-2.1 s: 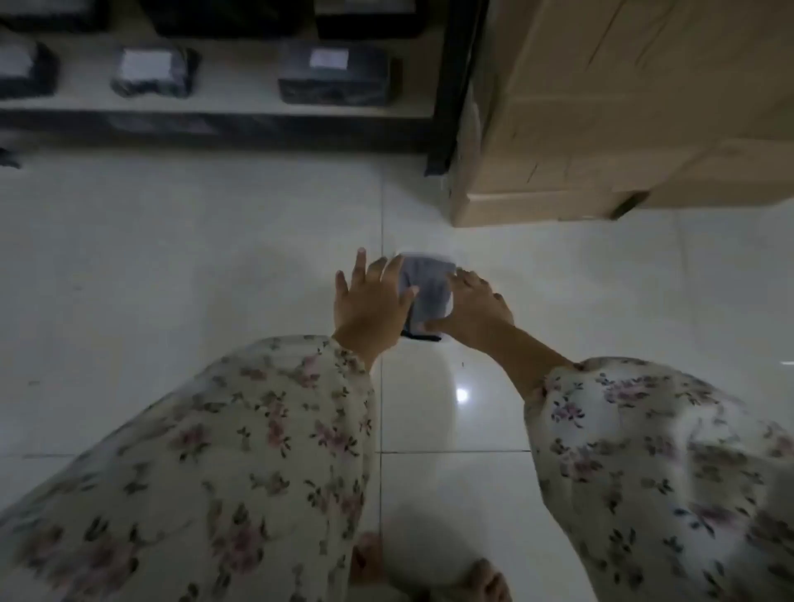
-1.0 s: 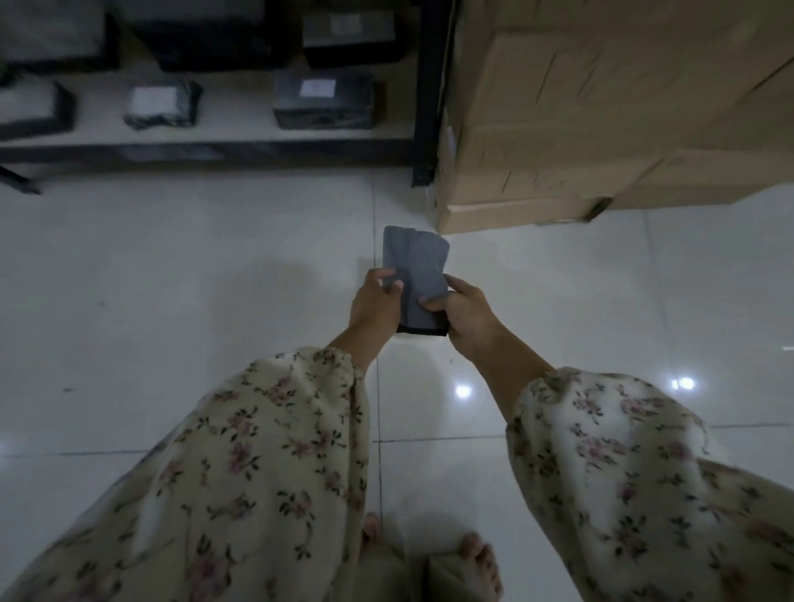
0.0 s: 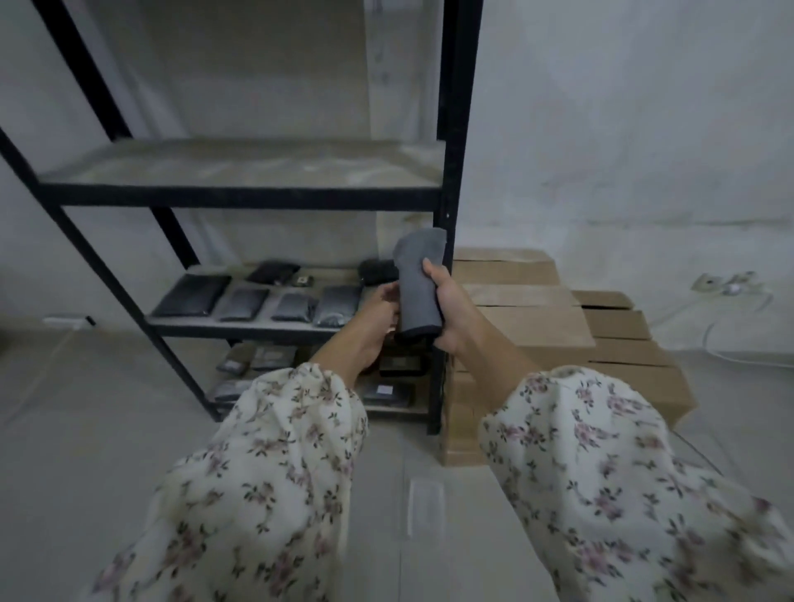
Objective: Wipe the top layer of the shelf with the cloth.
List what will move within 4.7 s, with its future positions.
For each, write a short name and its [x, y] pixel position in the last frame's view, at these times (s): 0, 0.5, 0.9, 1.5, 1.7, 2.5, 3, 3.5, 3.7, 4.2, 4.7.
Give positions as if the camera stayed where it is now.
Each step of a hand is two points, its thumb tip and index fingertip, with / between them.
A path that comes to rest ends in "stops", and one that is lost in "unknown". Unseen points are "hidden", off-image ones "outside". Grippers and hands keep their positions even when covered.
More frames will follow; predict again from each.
gray cloth with black trim: [418, 284] [374, 174] [391, 159] [436, 153] [402, 160] [410, 153] [382, 142] [401, 135] [375, 144] [367, 143] [375, 140]
left hand: [403, 295]/[408, 286] [339, 174]/[340, 165] [359, 172]/[360, 161] [365, 171]/[366, 159] [364, 172]/[365, 159] [343, 181]/[354, 164] [340, 195]/[354, 162] stops
right hand: [420, 262]/[403, 279] [369, 147]/[376, 165] [387, 145]/[402, 144] [433, 162]/[440, 153] [403, 163]/[404, 164] [397, 147]/[414, 151] [369, 132]/[381, 151] [396, 132]/[400, 136] [378, 149]/[374, 154] [374, 148]/[363, 148] [373, 149]/[371, 149]

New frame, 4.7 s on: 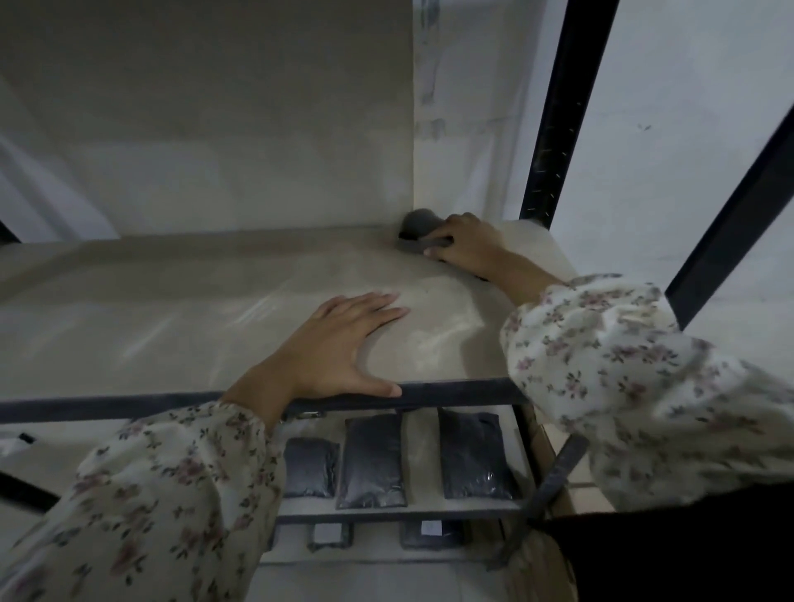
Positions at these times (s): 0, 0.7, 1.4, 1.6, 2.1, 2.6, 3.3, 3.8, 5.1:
gray cloth with black trim: [429, 233] [415, 368] [425, 361] [444, 262] [427, 292] [414, 345] [495, 295] [449, 252] [326, 260]
left hand: [401, 393]/[409, 303] [373, 411]/[369, 312] [374, 404]/[373, 306] [373, 403]/[373, 305] [376, 400]/[374, 304] [374, 401]/[372, 305] [340, 391]/[350, 308] [307, 336]/[319, 293] [300, 325]/[304, 301]
right hand: [428, 251]/[420, 245] [423, 392]/[405, 374] [430, 373]/[410, 359] [437, 272]/[433, 260] [431, 309]/[414, 293] [431, 356]/[406, 342] [487, 306]/[498, 292] [443, 259]/[438, 235] [331, 273]/[313, 269]

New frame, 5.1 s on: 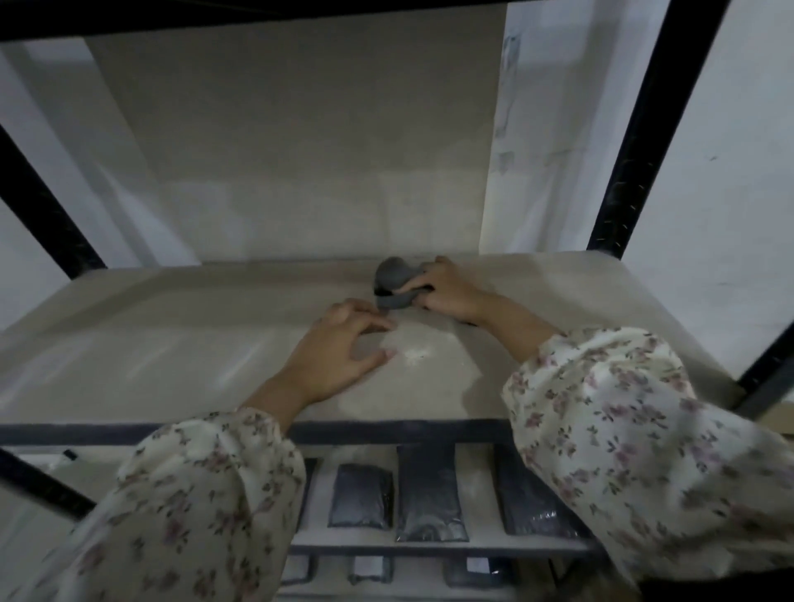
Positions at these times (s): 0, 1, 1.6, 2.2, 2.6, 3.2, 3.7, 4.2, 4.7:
gray cloth with black trim: [403, 285] [392, 357] [350, 262] [398, 304] [403, 342] [409, 323] [400, 385] [405, 370] [426, 341]
left hand: [391, 349]/[390, 325] [339, 371]/[351, 334] [334, 270]/[366, 264] [392, 320]/[401, 282] [396, 350]/[401, 334] [404, 330]/[404, 318] [393, 401]/[396, 388] [395, 382]/[388, 374] [417, 353]/[413, 332]
right hand: [409, 298]/[390, 294] [405, 369]/[383, 356] [357, 241]/[355, 247] [456, 448]/[456, 337] [451, 437]/[458, 332] [452, 432]/[460, 328] [451, 434]/[462, 332] [454, 437]/[462, 334] [484, 430]/[477, 336]

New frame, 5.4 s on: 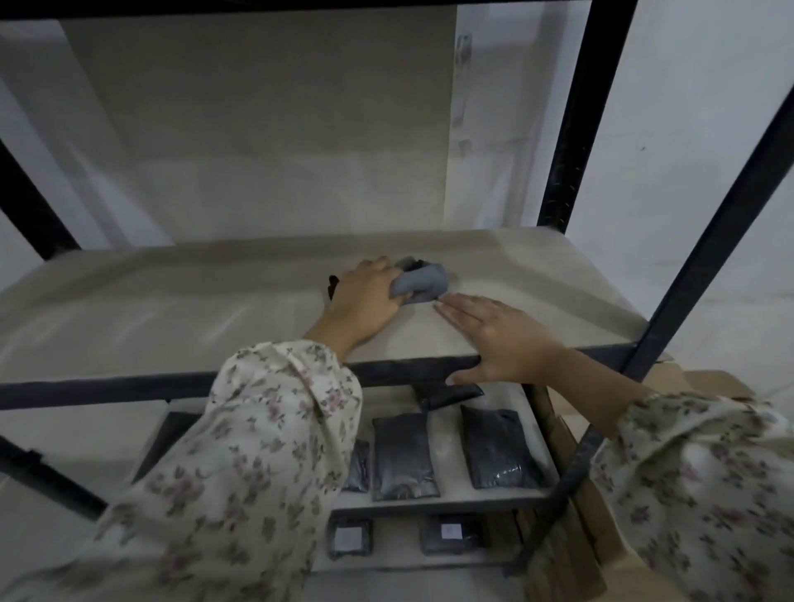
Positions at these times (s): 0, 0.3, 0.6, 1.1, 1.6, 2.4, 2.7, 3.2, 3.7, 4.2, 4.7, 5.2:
gray cloth with black trim: [411, 283] [430, 370] [429, 360] [428, 307] [375, 294] [354, 268] [301, 282] [294, 267] [299, 254] [257, 339] [297, 280] [293, 287]
left hand: [407, 289]/[404, 277] [403, 384]/[420, 364] [423, 360]/[423, 359] [399, 301]/[386, 284] [269, 341]/[273, 307] [233, 383]/[250, 306] [234, 384]/[250, 307] [233, 383]/[250, 308] [232, 387]/[240, 302] stops
right hand: [446, 378]/[438, 298] [448, 375]/[438, 298] [445, 367]/[434, 310] [410, 272]/[416, 275] [357, 307]/[383, 282] [332, 252]/[351, 252] [271, 276]/[287, 289] [275, 274]/[281, 281] [296, 262]/[295, 261] [258, 353]/[240, 340] [287, 290]/[287, 278] [281, 292]/[271, 289]

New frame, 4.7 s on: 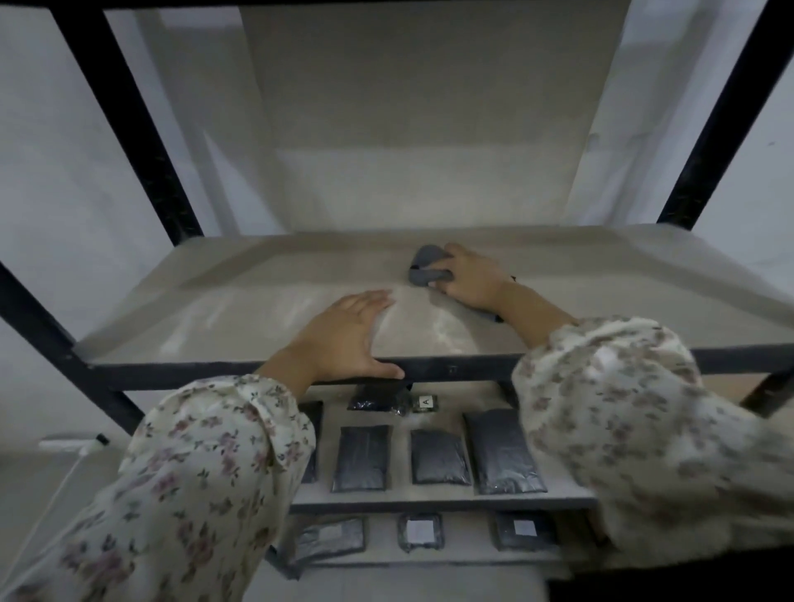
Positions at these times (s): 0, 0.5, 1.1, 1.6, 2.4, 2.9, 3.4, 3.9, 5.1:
gray cloth with black trim: [438, 271] [474, 274] [452, 321] [432, 320] [443, 308] [392, 261] [386, 242] [388, 241] [358, 314]
left hand: [405, 372]/[395, 289] [408, 371]/[395, 287] [406, 370]/[397, 288] [401, 373]/[388, 291] [372, 342]/[374, 293] [333, 290]/[332, 266] [333, 291]/[332, 267] [332, 290]/[330, 267] [317, 313]/[319, 289]
right hand: [431, 279]/[424, 268] [459, 280]/[451, 277] [454, 338]/[426, 312] [433, 338]/[415, 313] [441, 321]/[424, 307] [385, 266]/[380, 262] [384, 250]/[376, 245] [380, 250]/[375, 260] [357, 323]/[335, 313]

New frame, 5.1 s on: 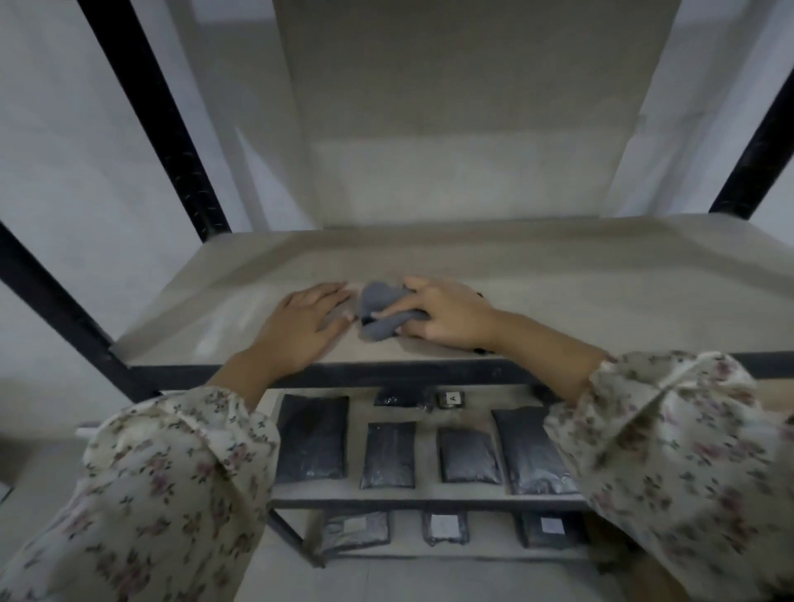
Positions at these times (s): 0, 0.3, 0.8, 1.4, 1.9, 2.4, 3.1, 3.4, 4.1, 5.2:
gray cloth with black trim: [395, 313] [423, 278] [352, 252] [410, 318] [425, 309] [439, 316] [441, 335] [437, 320] [438, 332] [322, 282]
left hand: [352, 311]/[352, 286] [360, 276]/[365, 261] [359, 237]/[340, 191] [409, 327]/[427, 294] [420, 316]/[433, 284] [437, 324]/[449, 299] [434, 331]/[456, 312] [433, 324]/[451, 302] [403, 313]/[381, 289] [267, 303]/[277, 280]
right hand: [395, 322]/[371, 311] [408, 241]/[399, 241] [389, 264]/[412, 259] [457, 381]/[459, 295] [456, 380]/[463, 290] [456, 381]/[464, 293] [463, 380]/[465, 293] [460, 378]/[465, 293] [410, 299]/[411, 298] [309, 282]/[318, 268]

